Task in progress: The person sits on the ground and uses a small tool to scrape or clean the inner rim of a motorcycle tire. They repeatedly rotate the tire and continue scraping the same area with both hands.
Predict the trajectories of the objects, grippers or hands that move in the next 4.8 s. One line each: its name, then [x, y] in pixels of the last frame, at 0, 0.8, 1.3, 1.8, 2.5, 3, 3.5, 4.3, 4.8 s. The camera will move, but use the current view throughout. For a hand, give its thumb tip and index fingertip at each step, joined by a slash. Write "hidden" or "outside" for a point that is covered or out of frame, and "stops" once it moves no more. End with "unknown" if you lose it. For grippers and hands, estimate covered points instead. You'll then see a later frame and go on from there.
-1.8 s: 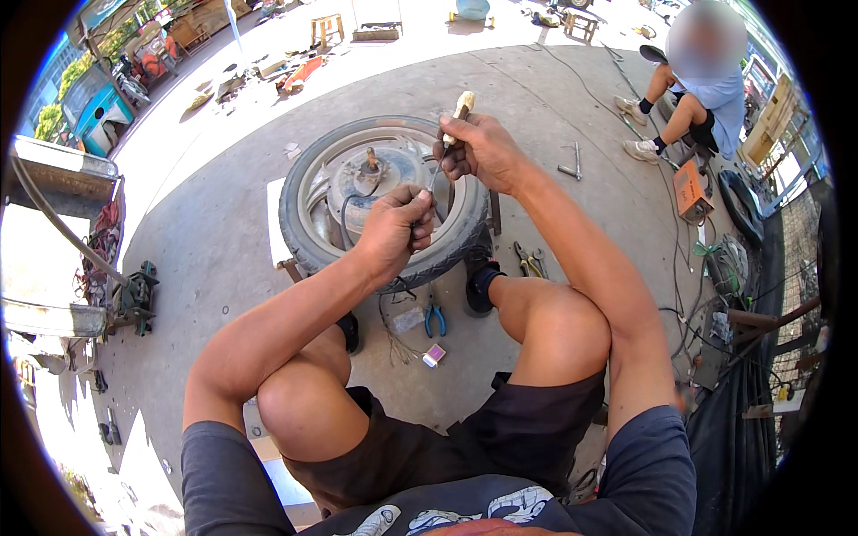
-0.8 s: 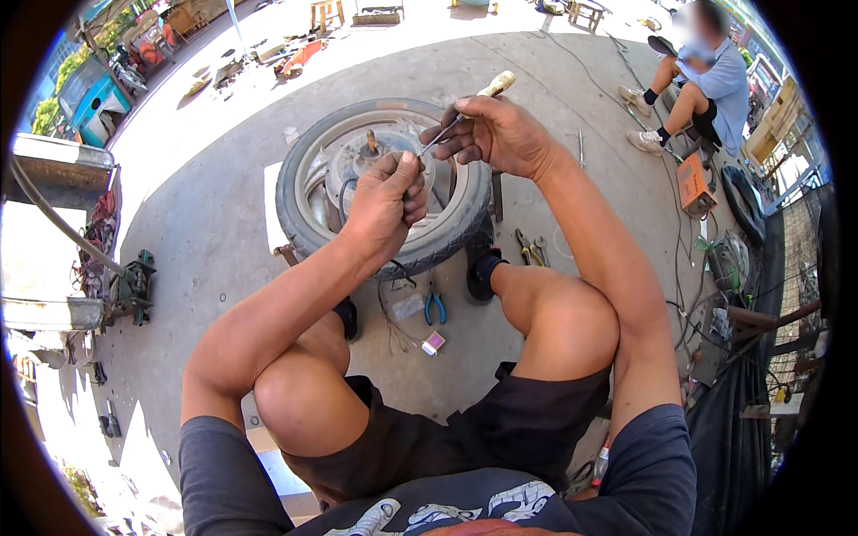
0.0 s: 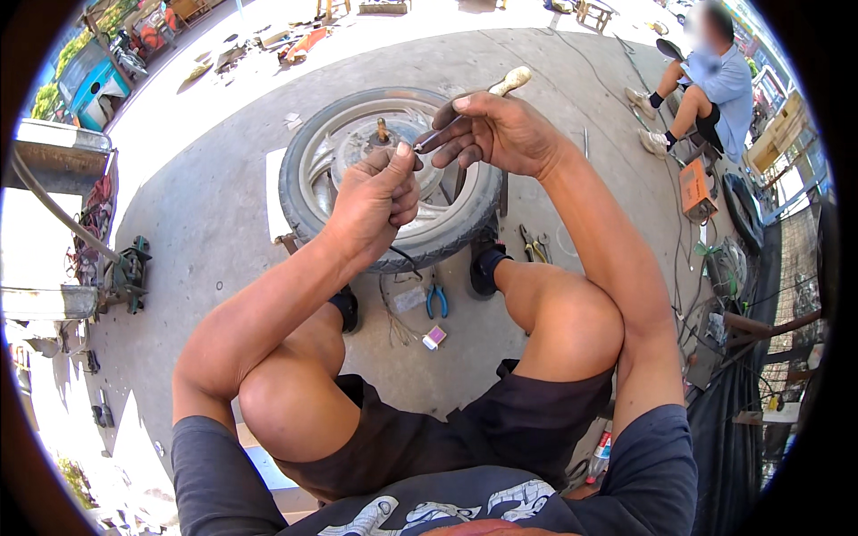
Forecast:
screwdriver with cream handle: [483, 102] [451, 94] [445, 103] [444, 105] [437, 103] stops
left hand: [403, 142]/[413, 168] [530, 313]/[508, 323] [526, 353]/[505, 352] [524, 357]/[495, 354] [523, 360]/[497, 356] stops
right hand: [461, 99]/[434, 123] [437, 115]/[443, 119] [434, 120]/[439, 123] [433, 122]/[441, 122] [438, 117]/[437, 108] [432, 111]/[440, 88] [440, 101]/[447, 90] stops

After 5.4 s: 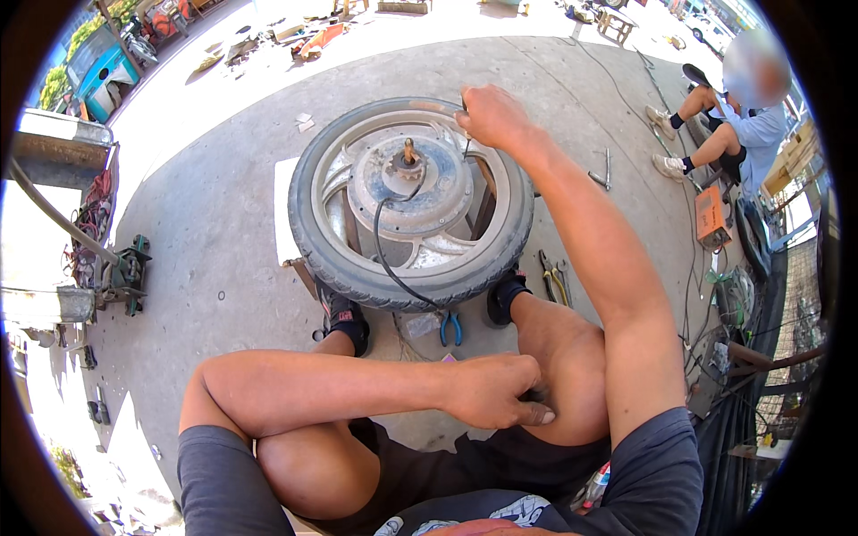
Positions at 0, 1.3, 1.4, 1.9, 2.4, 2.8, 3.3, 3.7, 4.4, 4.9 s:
screwdriver with cream handle: [466, 115] [466, 114] [468, 114] [467, 126] [465, 129] [466, 130] [466, 129] [469, 116] [473, 130] [608, 42]
left hand: [551, 420]/[525, 413] [553, 421]/[528, 414] [554, 421]/[526, 413] [549, 419]/[517, 407] [553, 420]/[521, 410] [553, 420]/[525, 411] [545, 419]/[523, 410] [551, 421]/[531, 412] [565, 427]/[540, 413] [575, 429]/[547, 414]
right hand: [465, 117]/[471, 109] [467, 115]/[474, 113] [467, 115]/[474, 115] [468, 113]/[471, 114] [467, 114]/[473, 117] [468, 119]/[471, 118] [467, 120]/[470, 117] [462, 117]/[476, 116] [460, 107]/[483, 116] [594, 37]/[601, 36]

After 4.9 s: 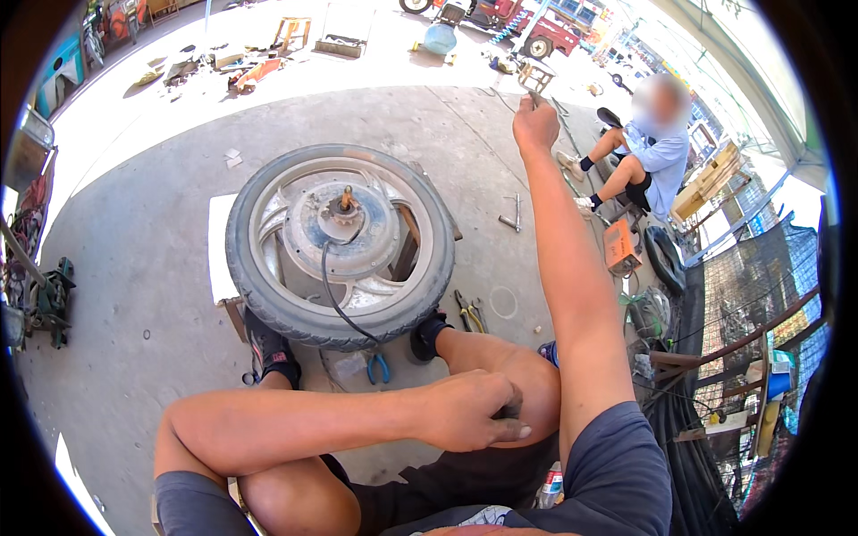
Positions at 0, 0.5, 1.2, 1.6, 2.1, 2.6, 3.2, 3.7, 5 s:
screwdriver with cream handle: [534, 100] [544, 93] [473, 125] [436, 207] [429, 226] [437, 219] [449, 215] [473, 204] [524, 175]
left hand: [525, 431]/[496, 425] [531, 423]/[502, 415] [508, 397]/[487, 394] [491, 351]/[478, 357] [447, 295]/[452, 298] [437, 291]/[443, 294] [447, 290]/[451, 296] [430, 259]/[448, 292] [413, 247]/[441, 281]
right hand: [522, 97]/[528, 95] [537, 99]/[544, 87] [458, 134]/[467, 132] [423, 214]/[441, 219] [424, 233]/[430, 237] [430, 229]/[421, 223] [432, 225]/[431, 231] [448, 209]/[444, 203] [507, 172]/[517, 168]

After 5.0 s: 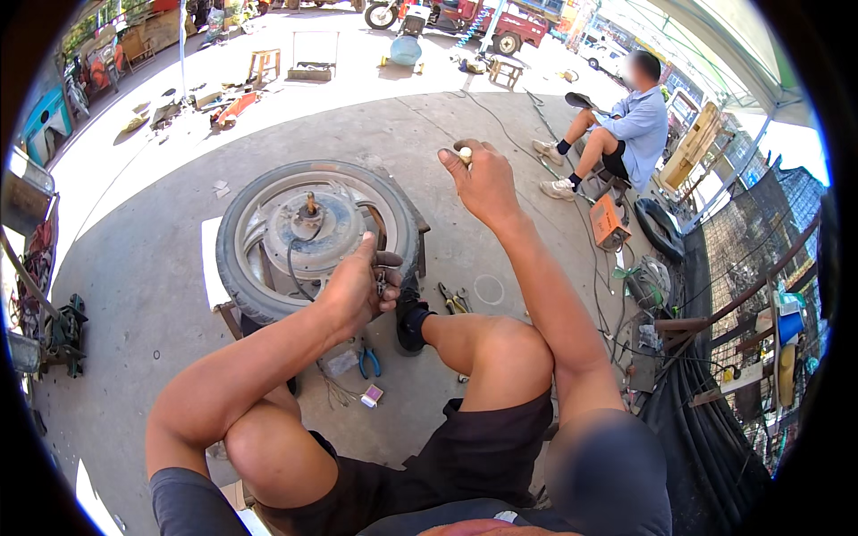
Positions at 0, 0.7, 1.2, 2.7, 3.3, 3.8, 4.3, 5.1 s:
screwdriver with cream handle: [464, 155] [518, 94] [514, 83] [390, 246] [382, 255] [381, 257] [384, 256] [399, 230]
right hand: [444, 154]/[458, 150] [510, 105]/[502, 93] [509, 103]/[501, 86] [378, 272]/[377, 270] [379, 280]/[386, 267] [382, 279]/[387, 269] [381, 277]/[388, 267] [384, 239]/[393, 244]

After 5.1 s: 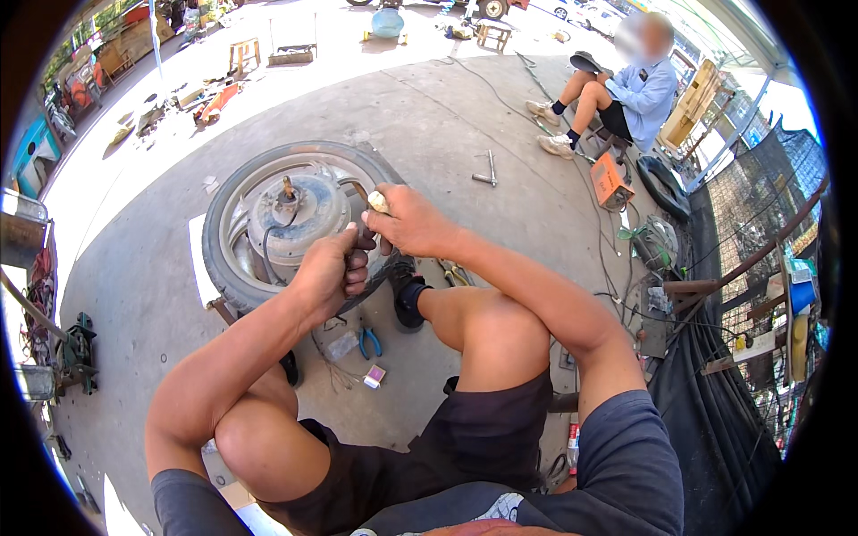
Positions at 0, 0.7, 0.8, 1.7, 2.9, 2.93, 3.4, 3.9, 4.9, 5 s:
screwdriver with cream handle: [378, 205] [380, 201] [380, 202] [378, 201] [505, 119] [502, 120] [448, 143] [422, 157] [468, 124] [432, 143]
left hand: [353, 225]/[369, 245] [368, 230]/[368, 237] [368, 230]/[367, 238] [356, 225]/[356, 238] [372, 232]/[373, 243] unknown
right hand: [362, 217]/[373, 221] [354, 211]/[371, 221] [353, 212]/[370, 221] [364, 212]/[373, 222] [481, 104]/[498, 79] [478, 105]/[492, 80] [418, 139]/[415, 133] [398, 159]/[393, 154] [446, 119]/[457, 86] [413, 139]/[411, 120]

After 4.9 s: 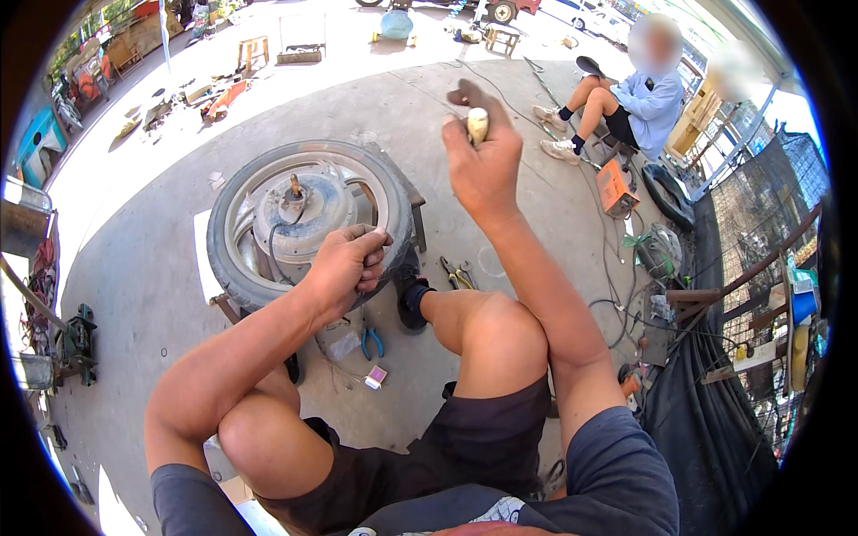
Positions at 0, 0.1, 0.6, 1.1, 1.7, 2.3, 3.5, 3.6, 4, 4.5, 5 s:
screwdriver with cream handle: [477, 127] [441, 145] [428, 161] [423, 165] [336, 223] [313, 232] [301, 238] [300, 238] [298, 240] [296, 241] [315, 230]
left hand: [383, 231]/[386, 245] [384, 231]/[386, 245] [388, 240]/[388, 255] [438, 304]/[428, 319] [453, 340]/[446, 345] [426, 346]/[423, 345] [408, 348]/[404, 352] [408, 348]/[402, 352] [408, 348]/[397, 355] [407, 347]/[395, 351] [414, 347]/[411, 349]
right hand: [455, 121]/[467, 89] [422, 141]/[421, 122] [403, 163]/[399, 162] [397, 171]/[392, 167] [328, 240]/[330, 240] [305, 248]/[310, 253] [307, 249]/[310, 245] [306, 249]/[310, 244] [303, 250]/[309, 245] [299, 248]/[306, 244] [310, 245]/[319, 245]

